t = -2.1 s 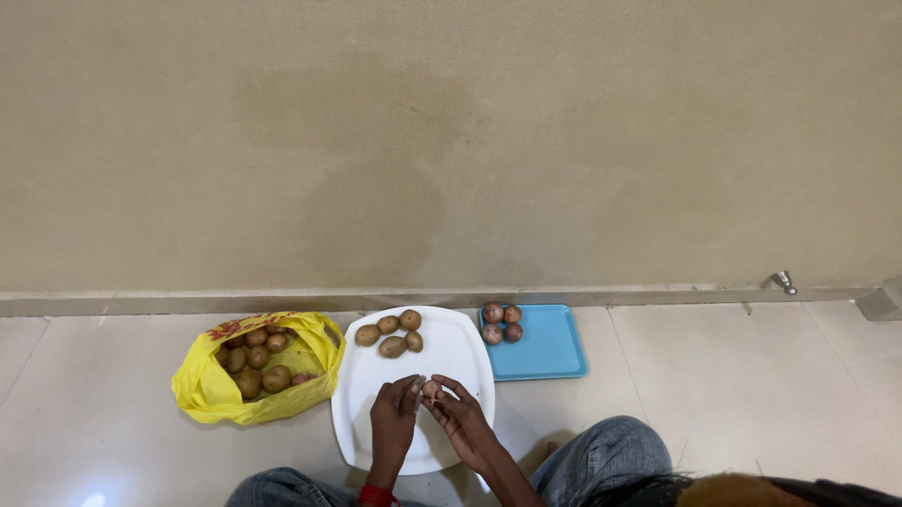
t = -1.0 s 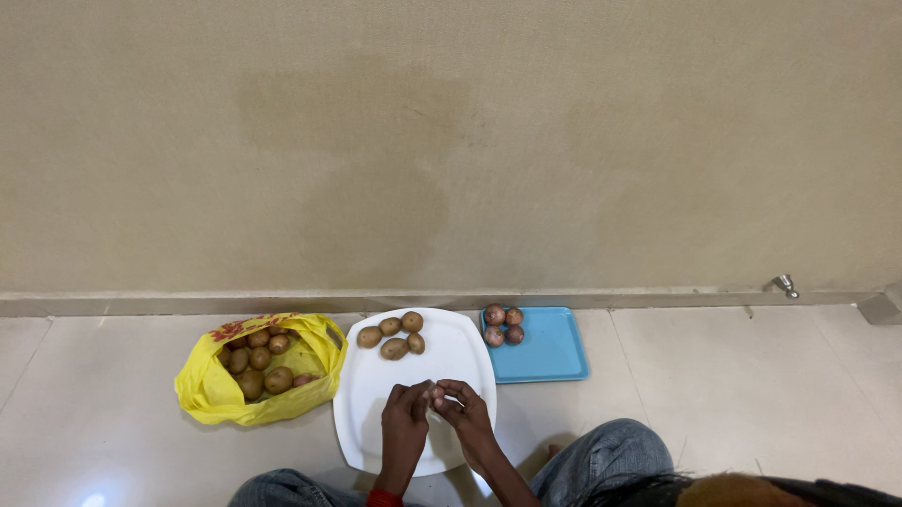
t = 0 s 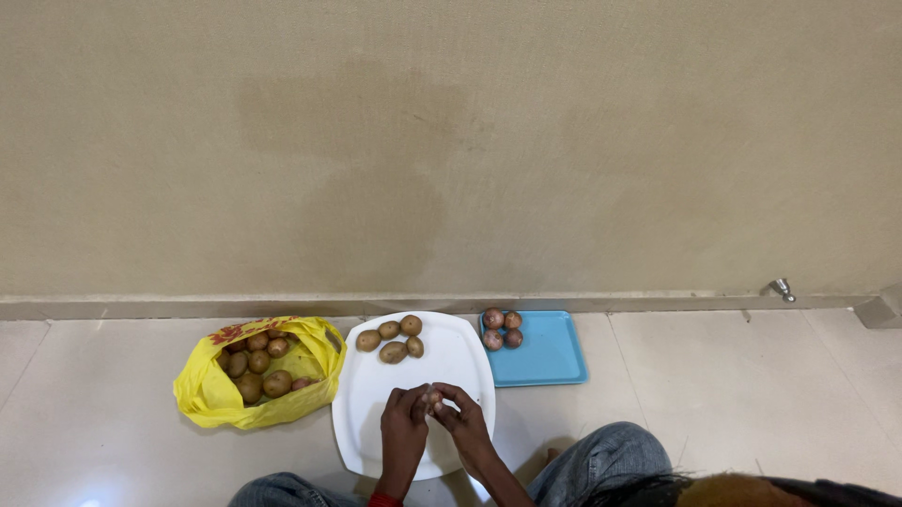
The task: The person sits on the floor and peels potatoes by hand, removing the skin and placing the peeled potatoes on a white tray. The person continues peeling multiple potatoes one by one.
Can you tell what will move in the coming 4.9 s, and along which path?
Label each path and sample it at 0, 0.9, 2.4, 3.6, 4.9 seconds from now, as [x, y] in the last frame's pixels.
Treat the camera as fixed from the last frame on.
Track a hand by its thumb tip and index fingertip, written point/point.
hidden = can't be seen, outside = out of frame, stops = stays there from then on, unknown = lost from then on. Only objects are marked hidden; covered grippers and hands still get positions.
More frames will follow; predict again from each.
right hand: [435, 405]/[432, 389] [438, 405]/[433, 388] [443, 400]/[434, 391] [441, 400]/[435, 386] [451, 395]/[438, 393]

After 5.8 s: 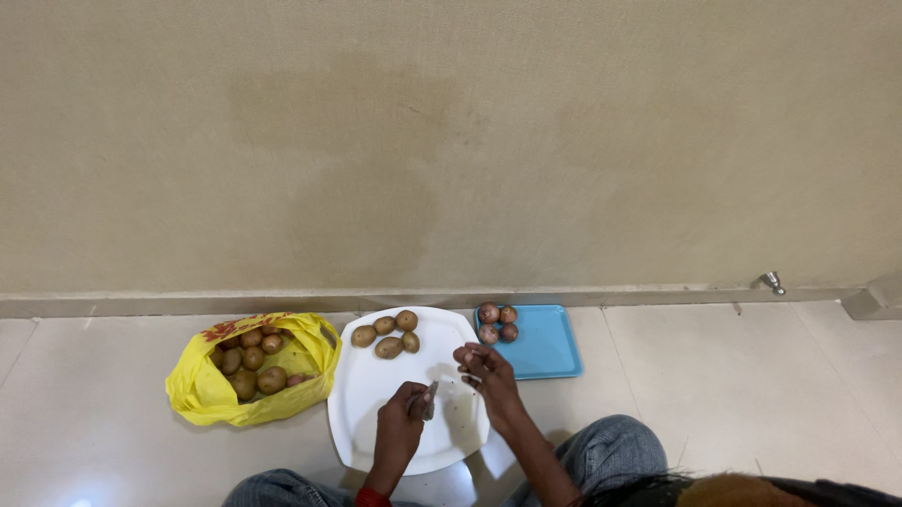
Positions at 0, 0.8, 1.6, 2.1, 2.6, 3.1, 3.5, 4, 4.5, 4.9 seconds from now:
small reddish onion: [471, 358] [503, 352] stops
brown potato: [271, 379] [271, 379] [271, 379] [271, 379] [274, 390] [277, 370] [415, 363] [443, 400] stops
small grey scraping piece: [430, 393] [414, 404] [414, 395] [417, 393] [429, 394] [427, 390] [418, 392] [418, 399] [420, 407] [423, 409]
left hand: [427, 393]/[426, 394] [410, 408]/[413, 405] [409, 406]/[418, 395] [417, 408]/[416, 398] [426, 416]/[426, 388] [421, 410]/[426, 392] [409, 405]/[417, 393] [411, 399]/[419, 396] [416, 405]/[418, 400] [421, 409]/[426, 407]
right hand: [469, 356]/[466, 349] [507, 350]/[505, 342] [454, 338]/[450, 340] [302, 386]/[293, 378] [280, 405]/[268, 384] [280, 388]/[275, 359] [418, 355]/[402, 348] [427, 395]/[425, 395] [430, 405]/[424, 392] [424, 411]/[419, 395]

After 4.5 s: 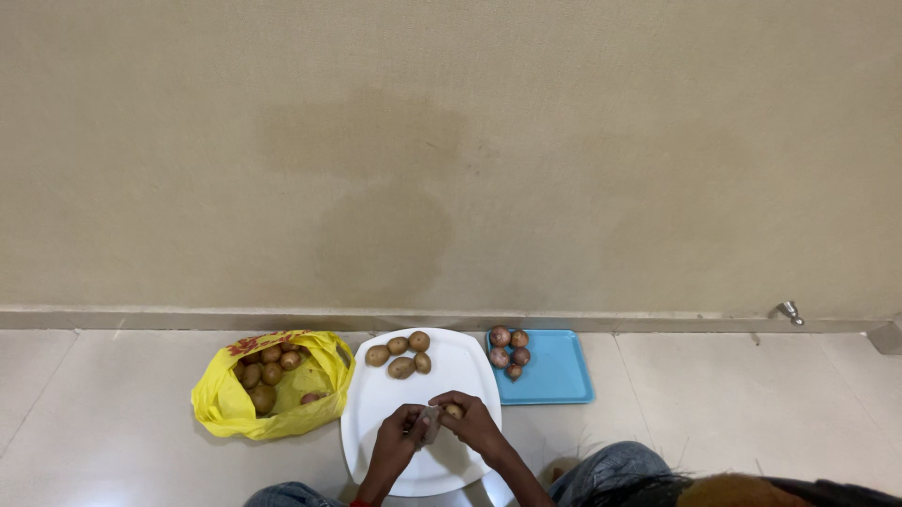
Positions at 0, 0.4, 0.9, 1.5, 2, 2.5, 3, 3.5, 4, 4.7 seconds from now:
small grey scraping piece: [430, 421] [433, 424] [409, 408] [454, 427] [447, 423] [444, 422] [431, 415] [432, 416] [438, 415] [458, 427]
left hand: [426, 420]/[428, 415] [431, 424]/[436, 422] [417, 411]/[418, 405] [439, 441]/[460, 411] [437, 439]/[447, 411] [438, 432]/[445, 409] [427, 417]/[433, 405] [429, 423]/[436, 403] [430, 425]/[441, 404] [446, 440]/[463, 418]
right hand: [440, 419]/[435, 407] [433, 425]/[429, 409] [455, 390]/[439, 395] [462, 400]/[450, 415] [458, 403]/[442, 418] [454, 408]/[440, 419] [452, 410]/[441, 420] [452, 405]/[440, 421] [453, 403]/[442, 426] [468, 403]/[453, 416]

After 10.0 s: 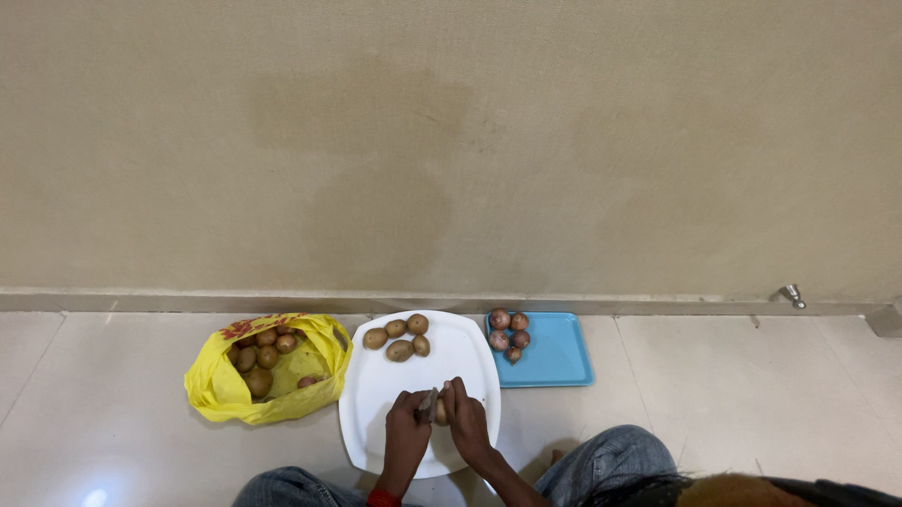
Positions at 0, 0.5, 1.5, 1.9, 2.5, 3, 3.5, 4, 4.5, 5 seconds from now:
small grey scraping piece: [430, 403] [440, 404] [444, 409] [436, 403] [448, 412] stops
left hand: [424, 412]/[431, 394] [429, 416]/[441, 391] [432, 423]/[450, 398] [426, 416]/[439, 389] [434, 430]/[454, 401] [433, 425]/[450, 398] [438, 432]/[457, 403] [434, 426]/[452, 398] stops

